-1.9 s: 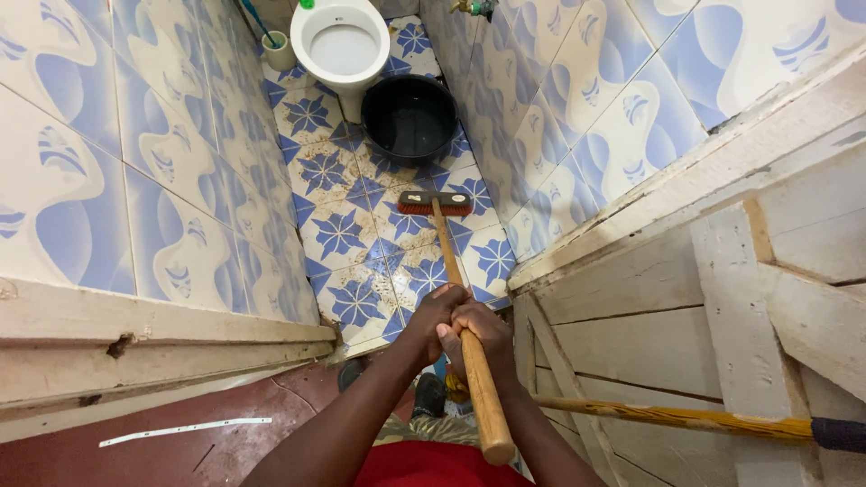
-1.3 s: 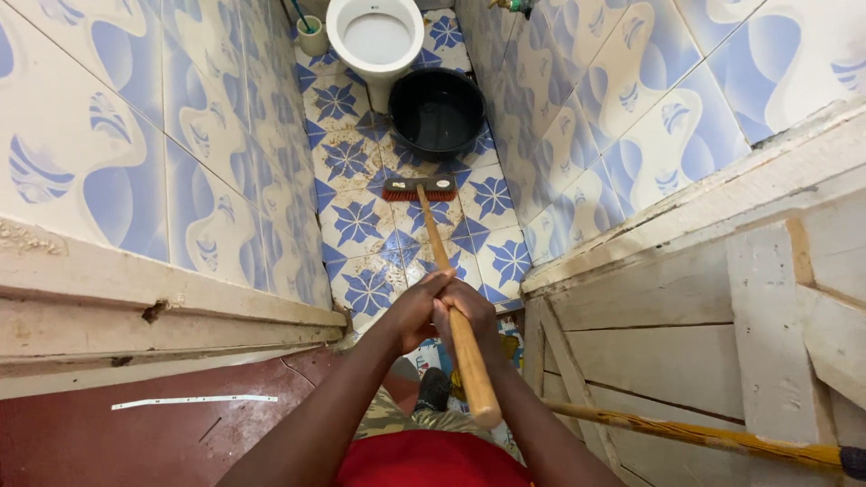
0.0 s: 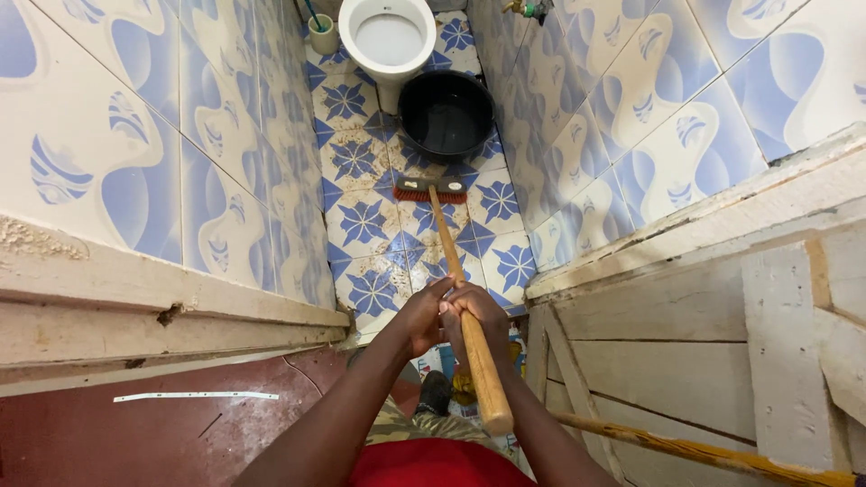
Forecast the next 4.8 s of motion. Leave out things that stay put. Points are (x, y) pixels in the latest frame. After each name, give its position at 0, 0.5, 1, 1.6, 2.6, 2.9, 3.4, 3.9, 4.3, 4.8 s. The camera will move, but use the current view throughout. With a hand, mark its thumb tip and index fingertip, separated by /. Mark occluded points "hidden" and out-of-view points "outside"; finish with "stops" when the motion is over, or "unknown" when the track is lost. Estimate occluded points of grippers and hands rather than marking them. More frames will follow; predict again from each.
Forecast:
wooden-handled broom with red bristles: (449, 254) (447, 291) (431, 294) (434, 288) (421, 272) (422, 255) (421, 257) (406, 252) (403, 241) (406, 228)
left hand: (448, 277)/(459, 286) (459, 306)/(462, 319) (444, 309)/(446, 320) (439, 313)/(423, 304) (427, 287)/(431, 292) (423, 286)/(428, 288) (439, 283)/(434, 288) (423, 278)/(420, 277) (417, 270)/(424, 278) (416, 257)/(422, 263)
right hand: (446, 306)/(455, 309) (432, 363)/(453, 372) (426, 372)/(442, 378) (435, 351)/(449, 359) (413, 345)/(434, 348) (411, 319)/(428, 320) (417, 329)/(435, 335) (406, 326)/(422, 330) (404, 301)/(420, 307) (409, 287)/(423, 287)

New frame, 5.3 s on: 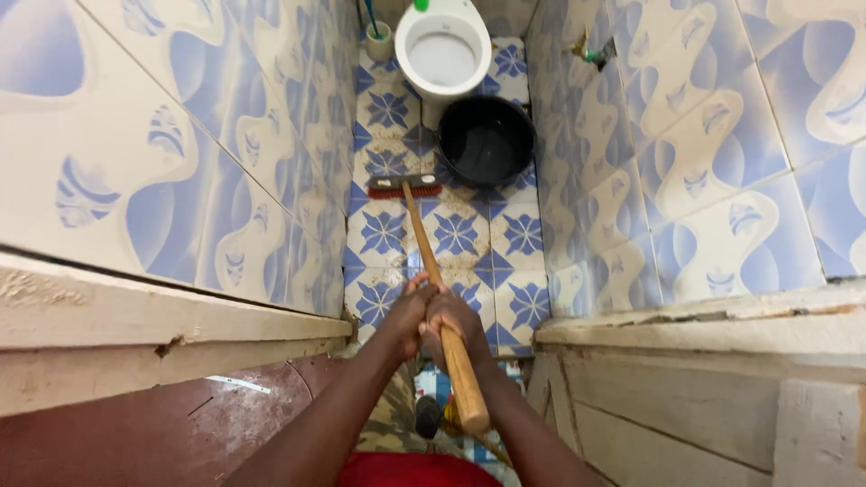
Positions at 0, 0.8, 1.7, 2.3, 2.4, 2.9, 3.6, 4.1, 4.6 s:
wooden-handled broom with red bristles: (428, 257) (425, 241) (417, 207) (418, 191) (423, 195) (475, 231) (475, 308) (494, 353) (474, 382)
left hand: (435, 287)/(430, 276) (437, 279)/(438, 269) (419, 236)/(431, 246) (409, 230)/(416, 239) (412, 233)/(420, 243) (479, 281)/(453, 233) (492, 338)/(476, 298) (473, 332)/(470, 307) (471, 379)/(463, 388)
right hand: (423, 324)/(438, 331) (416, 320)/(429, 331) (414, 263)/(416, 245) (422, 260)/(430, 255) (430, 256)/(435, 254) (563, 263)/(553, 274) (527, 321)/(525, 329) (585, 324)/(591, 345) (510, 354)/(511, 356)

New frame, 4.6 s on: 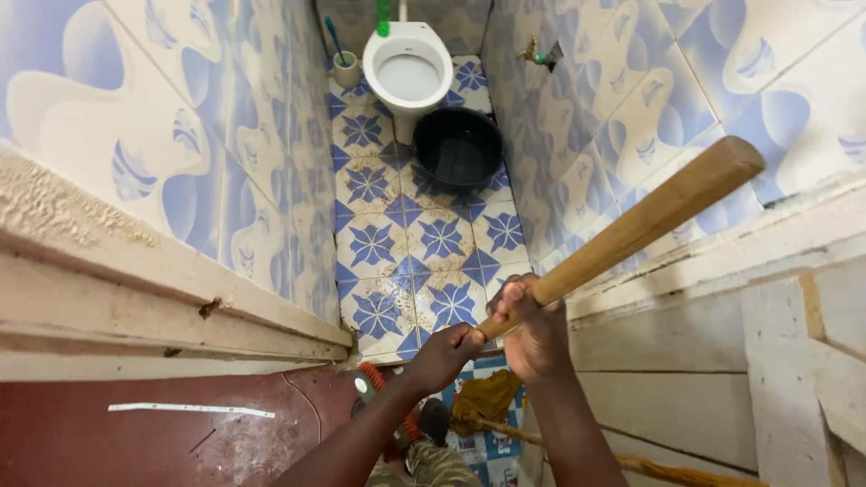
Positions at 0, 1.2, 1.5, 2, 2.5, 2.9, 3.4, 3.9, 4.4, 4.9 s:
wooden-handled broom with red bristles: (484, 331) (250, 415) (162, 458) outside outside outside outside outside outside outside
left hand: (481, 335)/(473, 352) (260, 415)/(277, 415) (180, 451)/(205, 442) outside/(108, 464) outside (15, 480)/outside (15, 462)/outside outside outside outside
right hand: (514, 288)/(515, 293) (238, 386)/(262, 379) (123, 447)/(155, 429) outside outside outside outside outside outside outside

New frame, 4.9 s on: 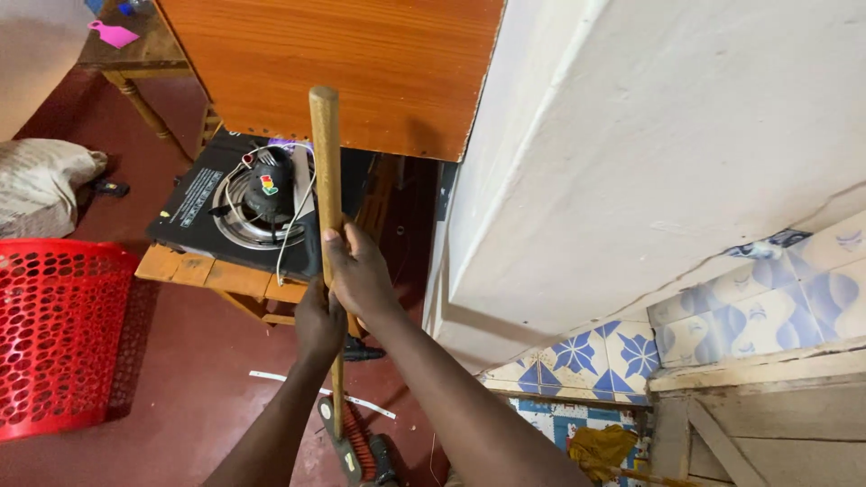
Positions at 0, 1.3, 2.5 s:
wooden-handled broom with red bristles: (332, 284) (356, 268) (372, 306)
left hand: (335, 286)/(336, 280) (368, 267)/(360, 261) (383, 309)/(382, 299)
right hand: (329, 235)/(334, 230) (351, 238)/(354, 248) (373, 313)/(384, 293)

